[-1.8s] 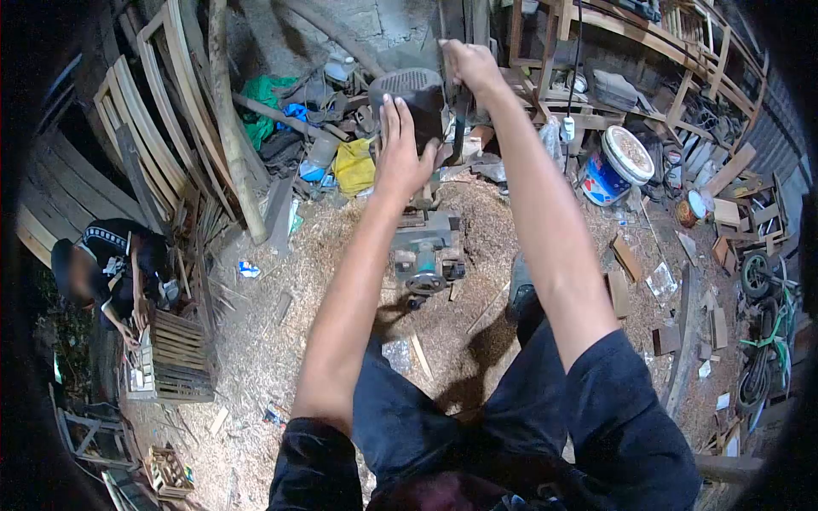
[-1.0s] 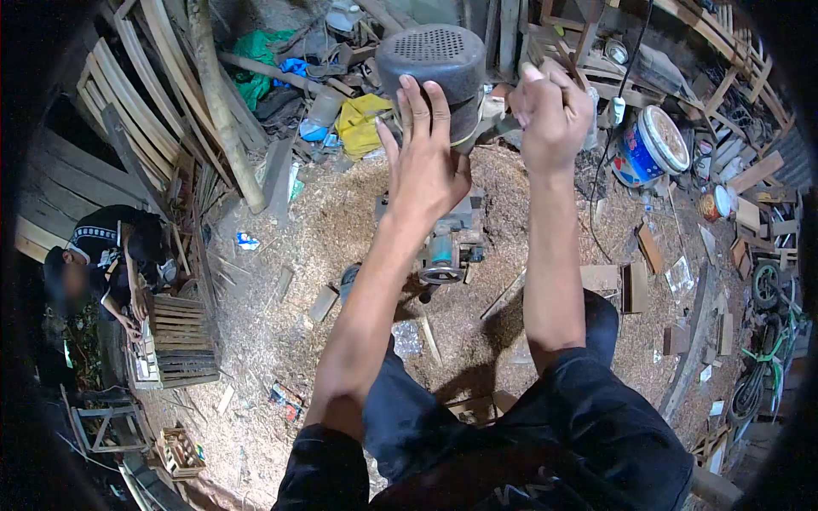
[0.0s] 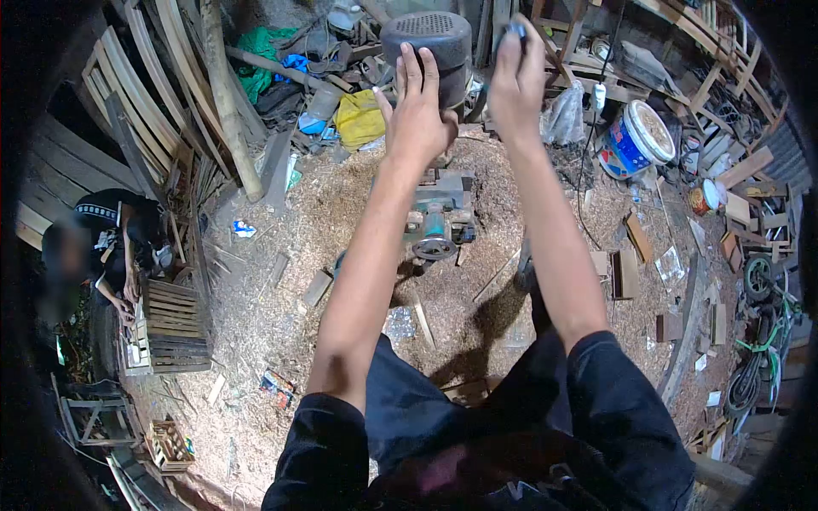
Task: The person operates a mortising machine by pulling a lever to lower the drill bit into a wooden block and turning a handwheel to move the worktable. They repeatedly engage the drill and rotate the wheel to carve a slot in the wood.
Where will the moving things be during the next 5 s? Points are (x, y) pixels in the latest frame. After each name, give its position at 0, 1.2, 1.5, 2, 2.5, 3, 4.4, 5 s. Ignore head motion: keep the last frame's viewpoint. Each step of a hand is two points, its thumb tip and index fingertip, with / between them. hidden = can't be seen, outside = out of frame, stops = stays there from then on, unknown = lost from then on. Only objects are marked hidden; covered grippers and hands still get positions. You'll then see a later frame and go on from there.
green feed lever with black grip: (496, 66) (481, 75) (481, 75) (481, 75) (481, 21) (482, 42) (487, 56) (477, 62)
dark gray mortiser motor head: (429, 57) (434, 85) (434, 85) (434, 85) (436, 59) (430, 61) (429, 74) (429, 74)
black handwheel with crank handle: (412, 266) (435, 250) (438, 251) (437, 247) (419, 266) (419, 266) (432, 263) (427, 262)
gray sliding worktable with clamp: (440, 195) (420, 195) (420, 194) (419, 197) (429, 205) (429, 205) (429, 205) (418, 194)
left hand: (444, 110)/(422, 48) (430, 251)/(421, 235) (430, 256)/(420, 235) (430, 245)/(412, 220) (447, 53)/(424, 19) (445, 60)/(425, 25) (421, 266)/(410, 253) (411, 275)/(408, 272)
right hand: (519, 38)/(514, 30) (449, 253)/(457, 248) (461, 245)/(465, 241) (462, 222)/(467, 220) (488, 12)/(500, 21) outside (515, 78)/(513, 65) (441, 258)/(450, 252)

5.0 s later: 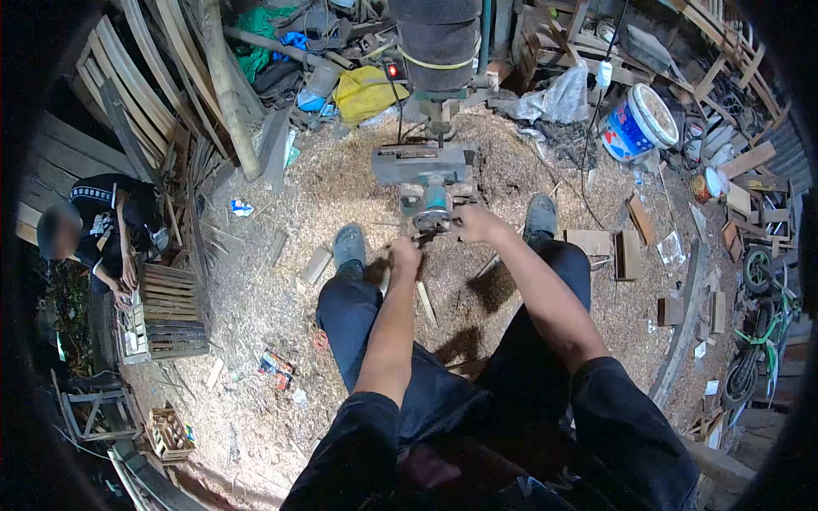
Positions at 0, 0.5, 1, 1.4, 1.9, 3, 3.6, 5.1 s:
green feed lever with black grip: (486, 32) (486, 32) (486, 32) outside (496, 15) (502, 38) (498, 73) (484, 35)
dark gray mortiser motor head: (438, 41) (438, 41) (438, 41) (438, 20) (439, 29) (436, 34) (432, 51) (439, 45)
left hand: (413, 249)/(410, 246) (424, 246)/(416, 237) (416, 171)/(400, 158) outside (450, 15)/outside (469, 71)/(431, 10) (434, 100)/(428, 54) (403, 248)/(401, 244)
right hand: (446, 229)/(455, 224) (451, 228)/(455, 220) (469, 151)/(476, 156) outside outside outside (513, 93)/(523, 107) (448, 227)/(456, 222)

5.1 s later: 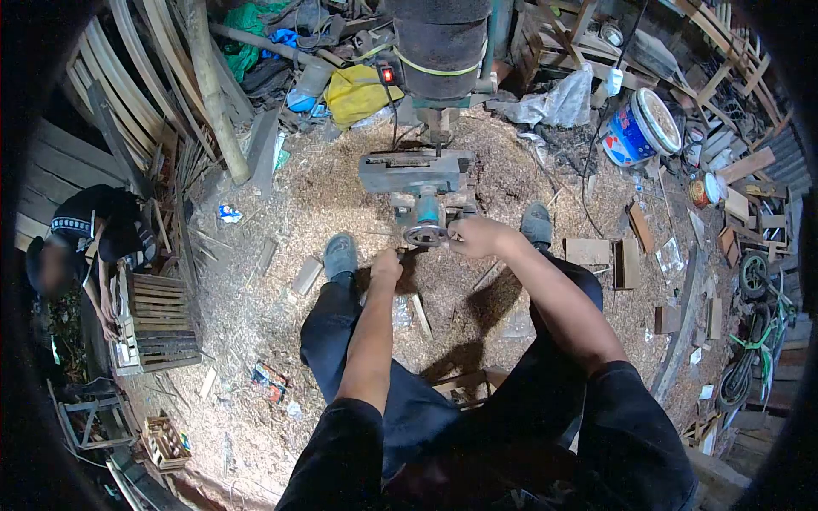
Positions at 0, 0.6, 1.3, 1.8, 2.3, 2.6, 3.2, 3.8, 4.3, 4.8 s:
green feed lever with black grip: (495, 32) (495, 32) outside (510, 10) (515, 37) (516, 37) (513, 68) (511, 104) (521, 47) (493, 34)
dark gray mortiser motor head: (440, 45) (440, 45) (442, 26) (439, 34) (439, 31) (437, 27) (439, 46) (439, 50) (440, 41) (440, 41)
gray sliding worktable with clamp: (413, 174) (413, 175) (441, 176) (441, 176) (441, 176) (441, 176) (441, 176) (441, 176) (441, 176) (412, 174)
left hand: (397, 262)/(395, 257) (406, 250)/(391, 236) outside outside (473, 69)/(436, 8) (459, 81)/(436, 25) (464, 80)/(437, 33) (458, 87)/(437, 38) (434, 122)/(398, 75) (393, 254)/(383, 253)
right hand: (446, 247)/(455, 240) (455, 232)/(461, 226) outside outside outside outside (571, 49)/(547, 65) (550, 142)/(539, 153) (563, 60)/(538, 44) (444, 262)/(454, 256)

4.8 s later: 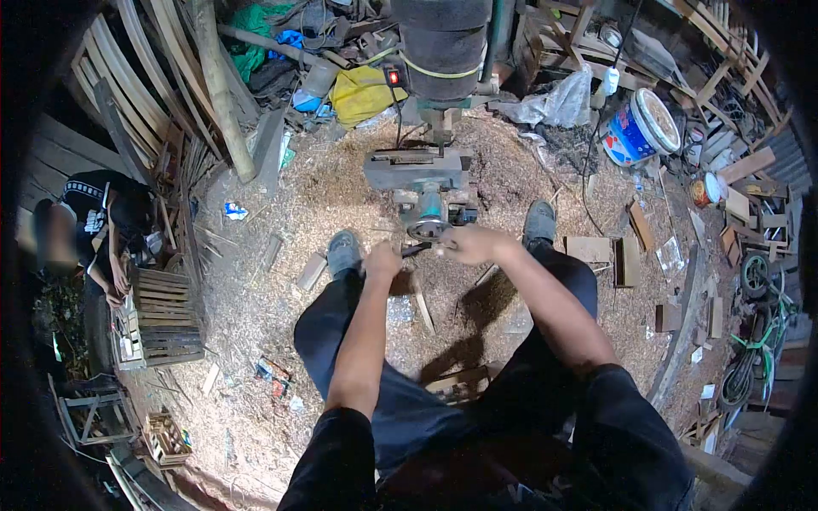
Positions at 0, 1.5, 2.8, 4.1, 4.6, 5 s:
green feed lever with black grip: (493, 36) hidden (513, 73) (493, 42) (493, 42) (496, 31)
gray sliding worktable with clamp: (415, 171) (444, 169) (444, 169) (444, 169) (410, 169) (410, 172)

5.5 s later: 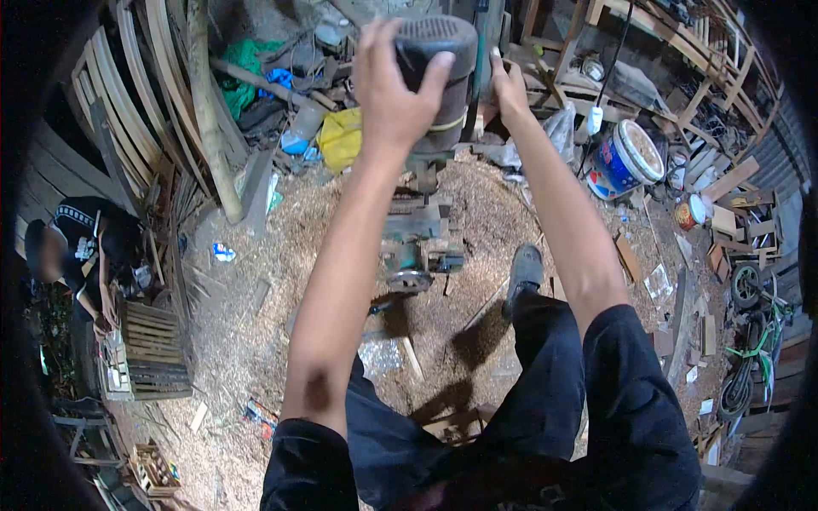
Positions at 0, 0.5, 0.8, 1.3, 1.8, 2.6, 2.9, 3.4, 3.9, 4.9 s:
green feed lever with black grip: (483, 66) (483, 66) (495, 81) (492, 91) (500, 113) (493, 157) (491, 167) (491, 79) (481, 76) hidden
dark gray mortiser motor head: (431, 83) (430, 80) (431, 89) (434, 90) (429, 92) (432, 103) (429, 100) stops
gray sliding worktable with clamp: (414, 225) (414, 225) (414, 225) (414, 225) (414, 225) (414, 225) (414, 225) (414, 225) (394, 220) (394, 221)
left hand: (441, 65)/(399, 34) (456, 65)/(422, 35) (457, 75)/(424, 40) (454, 86)/(427, 44) (462, 94)/(380, 58) (458, 95)/(390, 62) (451, 97)/(383, 63) (398, 147)/(362, 123) (375, 295)/(365, 294) (379, 291)/(376, 294)
right hand: (494, 51)/(491, 65) outside outside/(515, 20) outside/(503, 23) (528, 44)/(522, 73) (518, 176)/(520, 188) (516, 203)/(515, 211) (515, 115)/(519, 84) (416, 291)/(427, 289) (437, 247)/(450, 245)

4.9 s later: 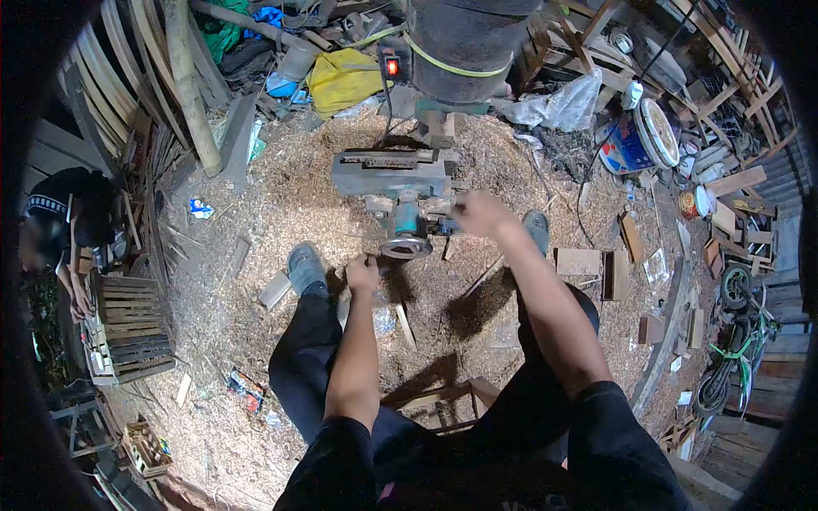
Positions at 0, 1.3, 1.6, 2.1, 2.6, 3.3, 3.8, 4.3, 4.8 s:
green feed lever with black grip: hidden hidden (551, 32) (547, 40) (558, 58) (558, 99) (549, 136) (563, 100) (525, 19)
dark gray mortiser motor head: (465, 45) hidden (474, 17) (466, 16) (462, 20) (454, 37) (450, 44) (462, 30) (461, 22)
gray sliding worktable with clamp: (392, 175) (434, 184) stops

